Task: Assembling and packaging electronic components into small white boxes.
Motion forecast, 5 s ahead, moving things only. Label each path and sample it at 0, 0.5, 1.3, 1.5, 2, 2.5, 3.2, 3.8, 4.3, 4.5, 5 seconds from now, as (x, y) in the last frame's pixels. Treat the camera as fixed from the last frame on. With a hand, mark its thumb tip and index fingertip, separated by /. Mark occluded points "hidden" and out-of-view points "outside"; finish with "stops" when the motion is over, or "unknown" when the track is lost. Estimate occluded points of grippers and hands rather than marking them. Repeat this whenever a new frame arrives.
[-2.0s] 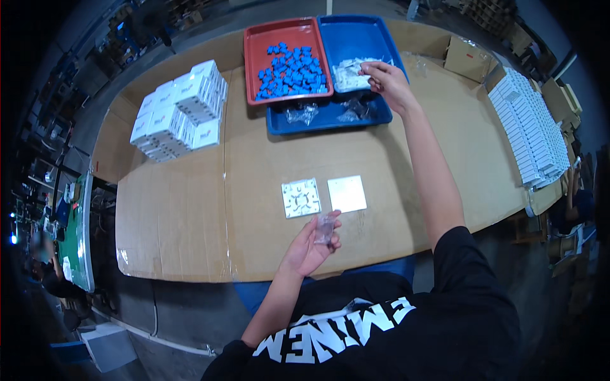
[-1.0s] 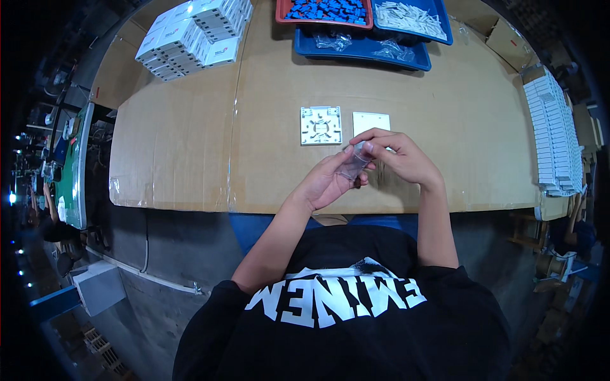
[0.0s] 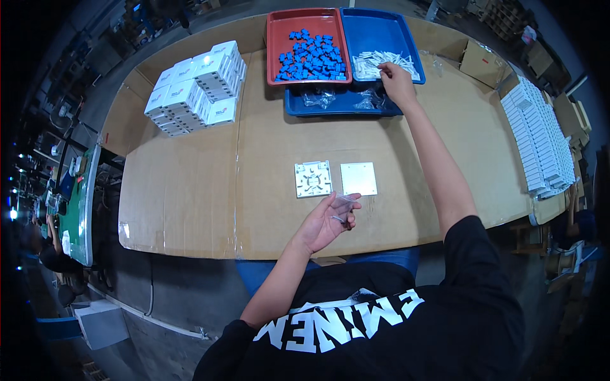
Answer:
white plastic wall plug: hidden (386, 52) (354, 192) (349, 197) (347, 192) (344, 203) (340, 217) stops
small metal screw: hidden hidden hidden hidden hidden hidden hidden hidden (378, 41) (382, 31) (368, 166)
right hand: (381, 71)/(380, 67) (386, 51)/(387, 50) (362, 190)/(359, 184) (360, 197)/(355, 193) (351, 192)/(348, 199) (339, 202)/(337, 211) (384, 56)/(382, 54) (378, 55)/(376, 53) (382, 48)/(382, 46) (386, 34)/(380, 34) (372, 168)/(371, 163)

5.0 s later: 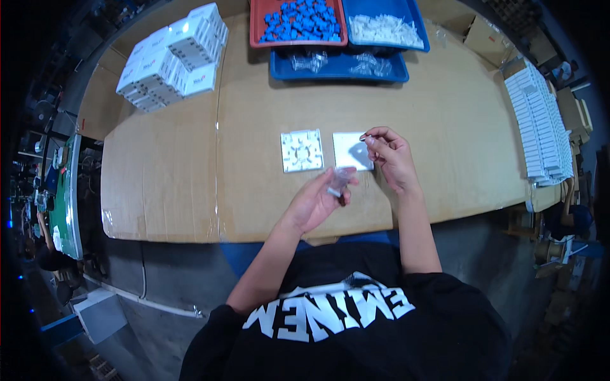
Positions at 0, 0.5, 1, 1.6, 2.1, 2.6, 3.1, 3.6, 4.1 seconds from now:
small metal screw: (364, 138) (346, 169) hidden hidden hidden hidden hidden hidden hidden
white plastic wall plug: hidden hidden hidden hidden (395, 24) (406, 15) (381, 96) (357, 161) (342, 175)
right hand: (369, 141)/(367, 135) (357, 170)/(355, 166) (339, 177)/(335, 185) (361, 122)/(351, 124) (397, 29)/(395, 24) (412, 17)/(407, 15) (387, 94)/(383, 89) (363, 159)/(358, 152) (351, 175)/(349, 171)

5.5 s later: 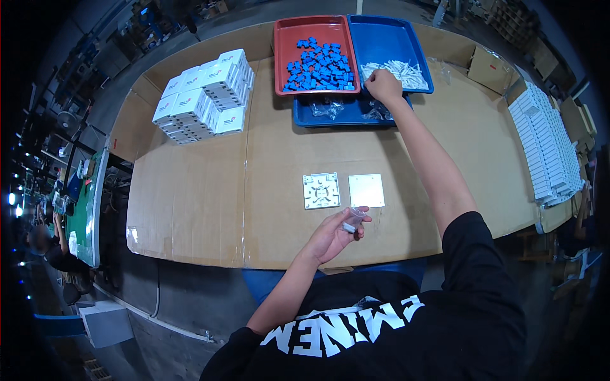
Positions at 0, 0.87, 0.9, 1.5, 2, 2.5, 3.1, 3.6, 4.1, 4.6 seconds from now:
small clear plastic bag: (354, 221) (351, 217) (352, 217) (356, 219) (350, 219) (346, 217) (348, 223) (347, 219) (346, 221) (343, 214)
left hand: (345, 208)/(367, 209) (341, 204)/(360, 207) (342, 205)/(360, 207) (346, 211)/(364, 214) (342, 209)/(345, 203) (336, 212)/(338, 206) (342, 216)/(342, 210) (334, 211)/(341, 211) (332, 216)/(345, 216) (330, 214)/(325, 206)
right hand: (369, 83)/(371, 84) (370, 207)/(367, 202) (367, 208)/(365, 204) (363, 217)/(359, 214) (355, 211)/(358, 195) (352, 210)/(352, 205) (350, 215)/(350, 211) (359, 210)/(355, 210) (363, 207)/(355, 207) (351, 217)/(344, 198)

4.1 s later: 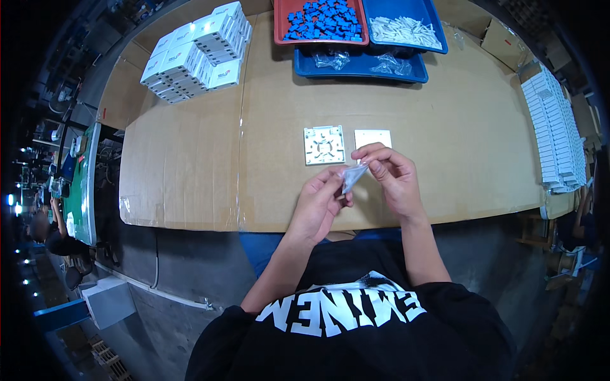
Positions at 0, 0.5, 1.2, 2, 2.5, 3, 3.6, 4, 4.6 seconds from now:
small clear plastic bag: (352, 178) (347, 171) (345, 174) (346, 165) (342, 183) (340, 175) (339, 174) (338, 178) (325, 145)
left hand: (337, 172)/(350, 174) (334, 170)/(328, 162) (337, 172)/(333, 166) (332, 164)/(331, 158) (336, 175)/(329, 165) (334, 172)/(331, 165) (328, 170)/(323, 161) (331, 183)/(329, 169) (317, 148)/(315, 138)
right hand: (372, 163)/(363, 162) (357, 174)/(350, 153) (356, 169)/(354, 167) (347, 175)/(347, 160) (343, 187)/(338, 173) (347, 175)/(343, 161) (345, 177)/(342, 174) (349, 171)/(341, 167) (339, 147)/(334, 138)

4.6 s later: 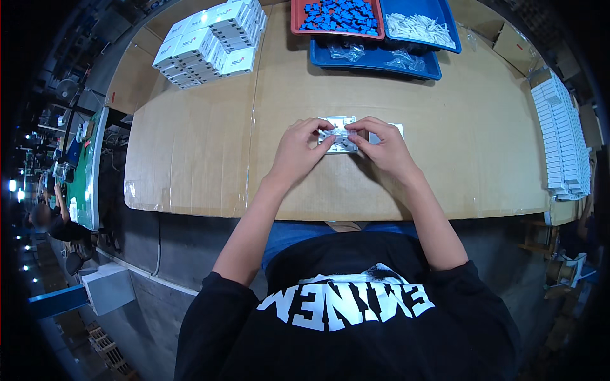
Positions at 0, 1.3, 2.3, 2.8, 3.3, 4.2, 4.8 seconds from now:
blue plastic connector: hidden hidden hidden outside (389, 41) (352, 122) (329, 131)
left hand: (330, 139)/(329, 129) (331, 164)/(334, 148) (336, 168)/(333, 127) (336, 168)/(333, 131) (331, 166)/(328, 127) (332, 163)/(324, 121) (334, 164)/(322, 114)
right hand: (352, 139)/(348, 130) (357, 150)/(357, 148) (348, 5)/(343, 2) outside (399, 41)/(396, 35) (350, 131)/(353, 113) (335, 138)/(332, 125)

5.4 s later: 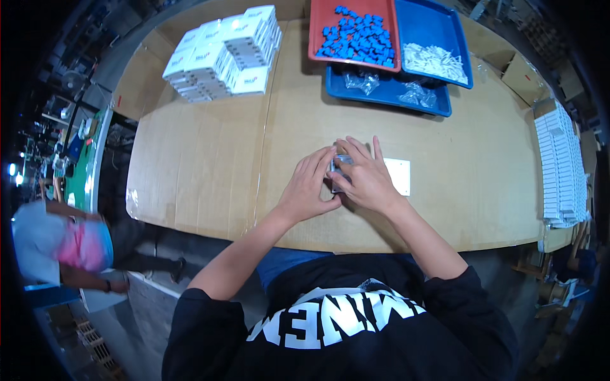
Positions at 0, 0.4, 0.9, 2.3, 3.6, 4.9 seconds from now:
small clear plastic bag: (351, 173) (351, 173) (349, 176) (364, 216) hidden hidden
white square plastic box base: (343, 174) (341, 165) (350, 176) (366, 220) (361, 228) (365, 252)
white square box lid: (396, 177) (394, 178) (393, 191) (369, 206) (376, 222) (375, 250)
blue plastic connector: (341, 159) (331, 149) (350, 156) (384, 228) hidden hidden
left hand: (338, 196)/(335, 149) (345, 194)/(329, 148) (361, 198)/(330, 151) (341, 197)/(378, 194) (347, 195)/(377, 198) (360, 218)/(389, 216)
right hand: (339, 176)/(341, 159) (393, 199)/(396, 176) (403, 184)/(402, 182) (375, 215)/(359, 193) (371, 234)/(363, 204) (369, 283)/(366, 233)

